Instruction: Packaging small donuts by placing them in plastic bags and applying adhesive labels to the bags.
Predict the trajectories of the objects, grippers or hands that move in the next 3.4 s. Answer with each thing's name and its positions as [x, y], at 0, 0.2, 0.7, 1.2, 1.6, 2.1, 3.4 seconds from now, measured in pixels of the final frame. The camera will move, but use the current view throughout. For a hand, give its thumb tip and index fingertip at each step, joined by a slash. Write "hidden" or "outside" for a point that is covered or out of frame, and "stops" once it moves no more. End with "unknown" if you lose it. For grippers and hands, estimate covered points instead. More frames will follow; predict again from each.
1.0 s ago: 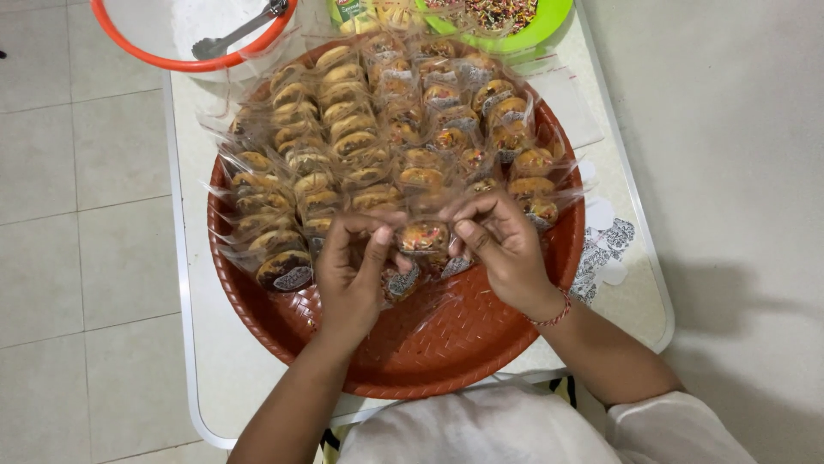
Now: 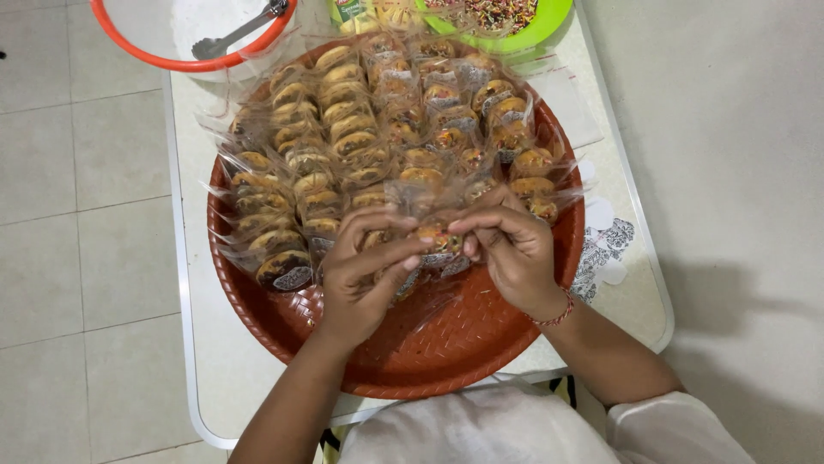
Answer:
bagged donut with colorful sprinkles: [435, 241] [438, 243] [426, 233] [422, 223] [423, 227] [428, 236] [507, 231]
left hand: [416, 255]/[426, 241] [419, 254]/[423, 229] [417, 256]/[399, 207] [414, 242]/[396, 203] [418, 240]/[401, 205] [426, 248]/[401, 230] [433, 265]/[406, 218]
right hand: [481, 219]/[455, 228] [480, 221]/[456, 230] [429, 257]/[439, 203] [436, 243]/[443, 188] [435, 243]/[438, 195] [437, 245]/[439, 212] [514, 258]/[519, 205]

